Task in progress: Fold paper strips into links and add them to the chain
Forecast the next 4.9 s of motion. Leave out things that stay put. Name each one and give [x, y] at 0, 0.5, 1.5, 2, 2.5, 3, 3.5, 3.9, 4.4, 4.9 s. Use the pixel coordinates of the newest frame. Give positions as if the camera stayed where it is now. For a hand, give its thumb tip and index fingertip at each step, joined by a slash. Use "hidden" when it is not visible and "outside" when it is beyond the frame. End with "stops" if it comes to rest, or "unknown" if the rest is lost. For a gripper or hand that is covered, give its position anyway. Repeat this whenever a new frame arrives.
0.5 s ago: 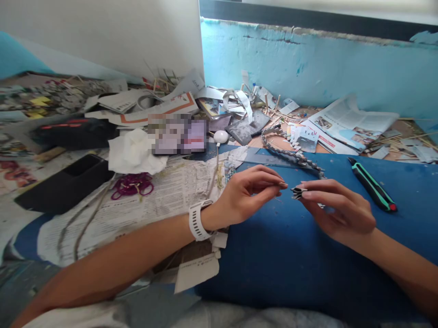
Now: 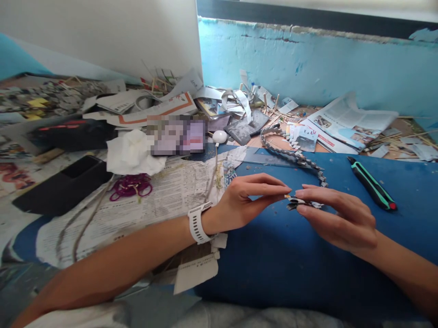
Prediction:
short folded paper chain: [302, 203] [303, 204] [297, 201] [292, 200] [292, 199] [296, 197] [299, 197] [302, 201] [300, 207] [300, 207]
small folded paper link: [287, 196] [288, 198] [284, 194] [282, 191] [283, 188] [284, 187] stops
left hand: [280, 200]/[297, 194] [281, 202]/[298, 196] [284, 200]/[287, 198] [285, 193]/[283, 195] [286, 192]/[284, 184] [286, 193]/[281, 185] [284, 200]/[290, 193] [288, 209]/[293, 196] [287, 199]/[289, 199] [288, 197]/[287, 199]
right hand: [307, 210]/[297, 215] [304, 212]/[293, 218] [293, 208]/[290, 189] [292, 207]/[288, 186] [292, 204]/[289, 184] [291, 200]/[287, 182] [294, 195]/[292, 176] [297, 191]/[295, 181] [294, 195]/[292, 186] [295, 193]/[292, 186]

